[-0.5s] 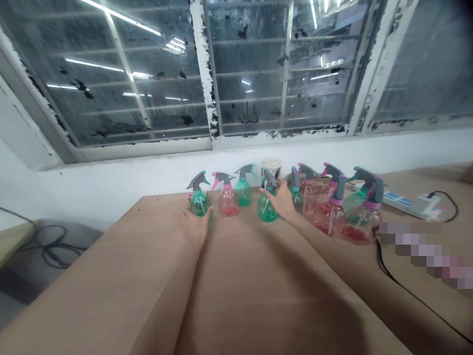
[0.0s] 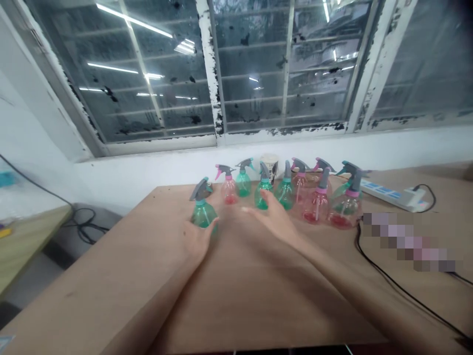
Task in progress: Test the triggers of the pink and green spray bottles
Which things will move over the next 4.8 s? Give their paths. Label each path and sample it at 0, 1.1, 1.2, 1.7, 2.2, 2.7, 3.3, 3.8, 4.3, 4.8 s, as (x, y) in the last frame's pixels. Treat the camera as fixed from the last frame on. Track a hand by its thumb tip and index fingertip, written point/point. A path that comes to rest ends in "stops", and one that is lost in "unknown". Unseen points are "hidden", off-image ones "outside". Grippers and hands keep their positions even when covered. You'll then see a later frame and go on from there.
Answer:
green spray bottle with grey trigger head: (203, 210) (284, 228) (281, 228) (278, 226) (280, 225) (281, 221) stops
left hand: (217, 218)/(196, 216) (249, 225)/(246, 223) (235, 217)/(232, 217) (236, 219)/(231, 216) (237, 220)/(232, 217) (239, 221)/(234, 217) (240, 223)/(235, 218) (241, 224)/(236, 219) stops
right hand: (247, 210)/(260, 188) (274, 217)/(267, 202) (269, 215)/(263, 203) (266, 212)/(261, 201) (264, 208)/(268, 208) (268, 203)/(266, 197) (269, 204)/(265, 198) (270, 204)/(274, 206) (271, 204)/(269, 199) (271, 204)/(269, 199)

